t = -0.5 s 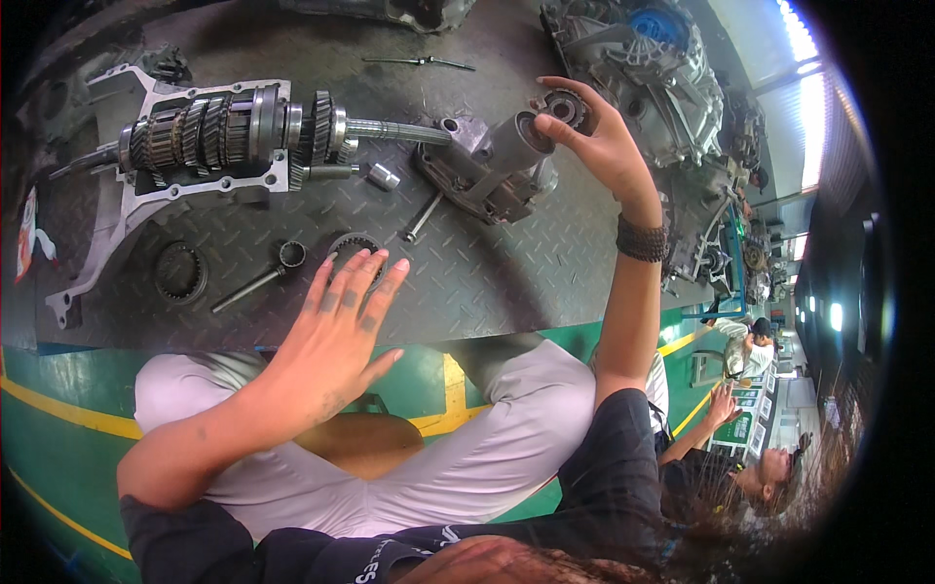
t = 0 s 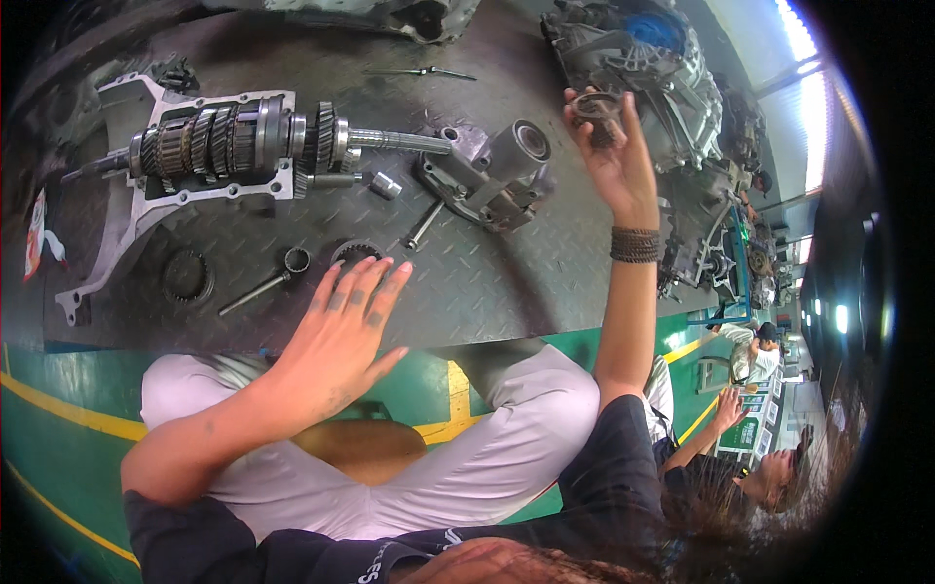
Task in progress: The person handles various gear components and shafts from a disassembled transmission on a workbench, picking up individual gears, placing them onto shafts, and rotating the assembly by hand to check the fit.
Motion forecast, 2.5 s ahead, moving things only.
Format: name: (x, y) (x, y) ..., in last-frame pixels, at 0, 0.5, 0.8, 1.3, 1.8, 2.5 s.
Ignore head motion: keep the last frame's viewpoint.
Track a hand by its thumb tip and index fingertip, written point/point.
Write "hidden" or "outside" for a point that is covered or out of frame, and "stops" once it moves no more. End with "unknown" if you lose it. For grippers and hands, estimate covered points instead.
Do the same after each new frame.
splined steel gear hub: (600, 121) (382, 242) (319, 270) (295, 273) (259, 263) (342, 298)
thin synchronizer ring: (596, 105) (397, 226) (346, 270) (332, 279) (530, 114) (530, 135)
left hand: (397, 347)/(402, 260) (317, 260)/(385, 257) (271, 258)/(318, 233) (266, 253)/(315, 242) (255, 238)/(295, 253) (283, 252)/(345, 274)
right hand: (632, 95)/(583, 87) (370, 249)/(341, 208) (314, 330)/(299, 253) (300, 337)/(295, 260) (496, 116)/(531, 101) (523, 148)/(544, 107)

